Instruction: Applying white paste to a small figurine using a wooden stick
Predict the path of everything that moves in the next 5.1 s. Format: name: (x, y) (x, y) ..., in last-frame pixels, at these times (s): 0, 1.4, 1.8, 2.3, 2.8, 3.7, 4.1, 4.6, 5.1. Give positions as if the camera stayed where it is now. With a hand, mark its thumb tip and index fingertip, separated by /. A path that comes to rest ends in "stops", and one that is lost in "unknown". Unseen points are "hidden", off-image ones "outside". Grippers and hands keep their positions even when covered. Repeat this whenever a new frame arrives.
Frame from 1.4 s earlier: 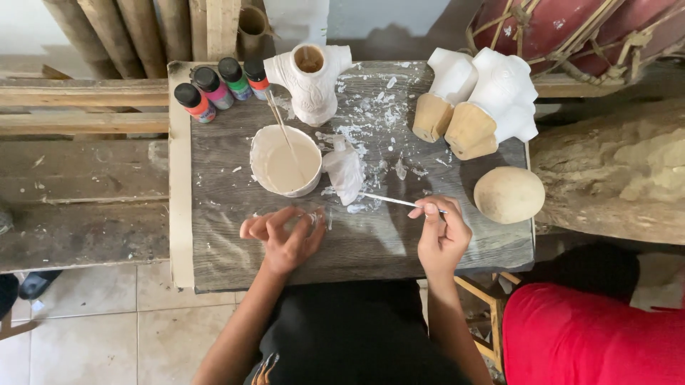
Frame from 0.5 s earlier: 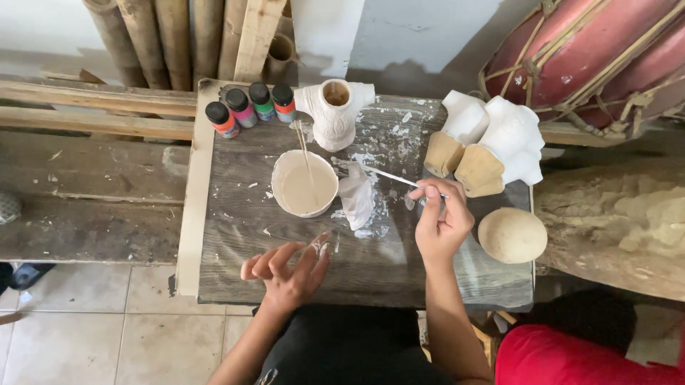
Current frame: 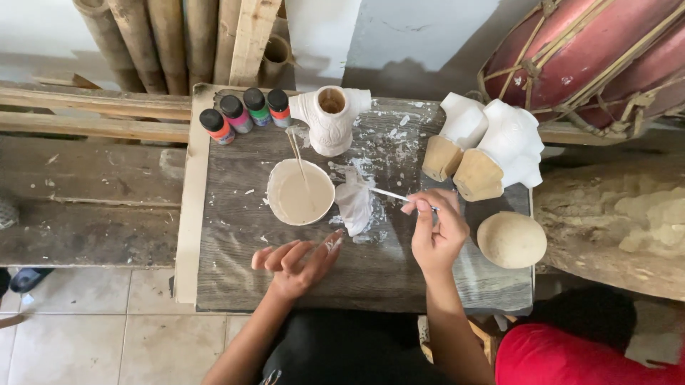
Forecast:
thin white-coated stick: (400, 198) (423, 214) (431, 217) (438, 217) (447, 219) (447, 231) (446, 229) (429, 211) (411, 202)
small paste-covered figurine: (354, 202) (367, 209) (371, 209) (375, 208) (387, 209) (393, 218) (391, 218) (378, 212) (366, 212)
left hand: (334, 245)/(328, 247) (324, 239)/(324, 246) (325, 234)/(313, 242) (322, 239)/(314, 246) (321, 238)/(312, 245) (356, 265)/(345, 249) (358, 260)/(346, 244) (352, 258)/(336, 242) (347, 254)/(333, 245)
right hand: (422, 197)/(409, 201) (462, 219)/(446, 221) (468, 224)/(452, 227) (475, 223)/(460, 223) (482, 226)/(467, 226) (479, 239)/(465, 238) (478, 235)/(463, 235) (462, 216)/(446, 218) (445, 210)/(430, 209)

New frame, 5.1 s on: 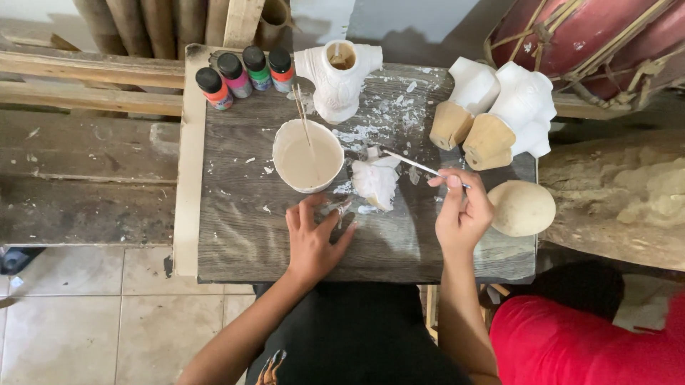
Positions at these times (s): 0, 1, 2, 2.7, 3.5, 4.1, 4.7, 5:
thin white-coated stick: (423, 168) (389, 224) (400, 214) (327, 167) (356, 155) (429, 191) (399, 214) (391, 215)
small paste-covered figurine: (376, 180) (378, 178) (382, 165) stops
left hand: (354, 225)/(340, 216) (349, 223)/(338, 219) (347, 223)/(337, 220) (331, 194)/(265, 190) (327, 191)/(278, 194) (325, 196)/(280, 200) (325, 194)/(280, 201) (320, 194)/(280, 201)
right hand: (458, 175)/(443, 175) (400, 252)/(396, 246) (419, 233)/(408, 233) (343, 163)/(335, 164) (388, 146)/(374, 151) (476, 190)/(460, 195) (421, 238)/(412, 235) (402, 245)/(397, 238)

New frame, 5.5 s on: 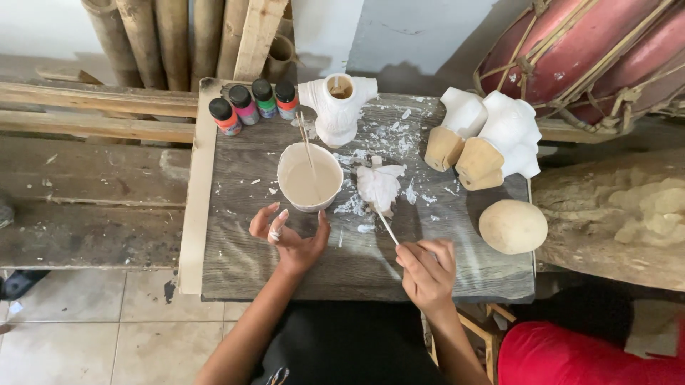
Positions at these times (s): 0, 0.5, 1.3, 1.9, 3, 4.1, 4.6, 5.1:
thin white-coated stick: (387, 228) (391, 226) (402, 235) (391, 231) (368, 187) (326, 186) (408, 182) (417, 231)
left hand: (318, 212)/(284, 218) (318, 211)/(286, 218) (318, 213)/(294, 221) (318, 213)/(293, 225) (326, 202)/(264, 192) (329, 202)/(277, 194) stops
right hand: (398, 256)/(393, 249) (401, 253)/(396, 245) (413, 261)/(408, 256) (403, 257)/(398, 253) (397, 191)/(384, 192) (339, 181)/(331, 182) (454, 172)/(440, 179) (445, 243)/(434, 240)

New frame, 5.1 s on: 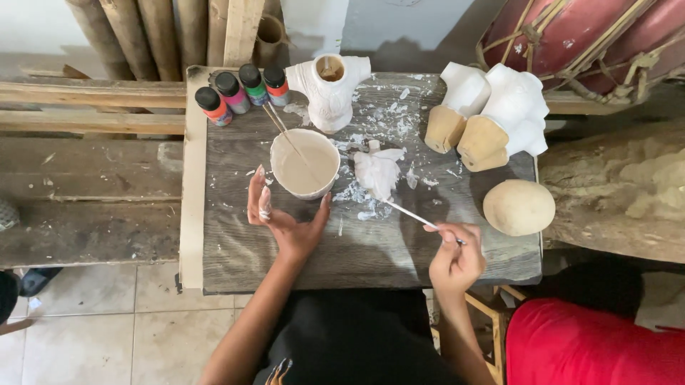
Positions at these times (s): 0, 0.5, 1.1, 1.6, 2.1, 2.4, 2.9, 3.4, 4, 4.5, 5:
thin white-coated stick: (417, 218) (400, 221) (403, 221) (401, 222) (396, 218) (390, 216) (387, 214) (381, 215) (383, 215) (380, 210) (383, 209)
right hand: (447, 230)/(436, 227) (413, 245)/(409, 242) (415, 245)/(411, 241) (414, 248)/(409, 243) (407, 245)/(403, 240) (402, 241)/(399, 237) (396, 241)/(392, 236) (389, 234)/(386, 234) (388, 244)/(383, 237) (384, 239)/(377, 231) (394, 243)/(383, 237)

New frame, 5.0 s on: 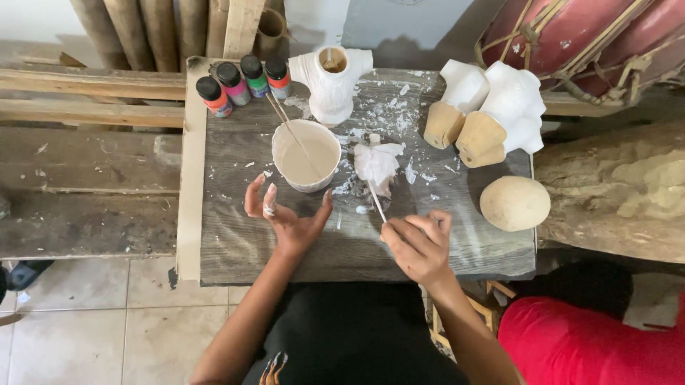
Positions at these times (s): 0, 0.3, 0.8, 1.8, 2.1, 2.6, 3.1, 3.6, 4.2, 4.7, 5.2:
thin white-coated stick: (378, 203) (374, 201) (375, 200) (395, 215) (400, 216) (407, 217) (319, 165) (345, 146) (411, 160) (429, 198) (425, 201)
left hand: (327, 191)/(273, 188) (328, 192)/(273, 187) (327, 190)/(271, 185) (326, 187)/(268, 183) (328, 186)/(271, 184) (325, 187)/(266, 182) (326, 186)/(256, 174) stops
right hand: (388, 236)/(377, 231) (384, 233)/(374, 229) (380, 229)/(373, 226) (411, 250)/(401, 242) (414, 246)/(406, 240) (425, 240)/(417, 239) (330, 154)/(327, 162) (366, 124)/(354, 139) (454, 143)/(445, 152) (470, 194)/(456, 200) (456, 200)/(443, 205)

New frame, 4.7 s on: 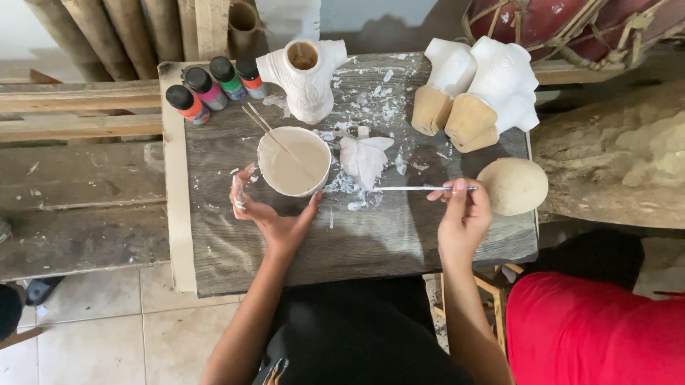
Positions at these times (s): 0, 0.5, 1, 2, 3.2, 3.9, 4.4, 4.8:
thin white-coated stick: (422, 188) (417, 192) (418, 193) (415, 183) (406, 188) stops
right hand: (464, 181)/(449, 188) (449, 189)/(437, 195) (454, 190)/(440, 195) (447, 183)/(432, 188) (430, 191)/(419, 195) stops

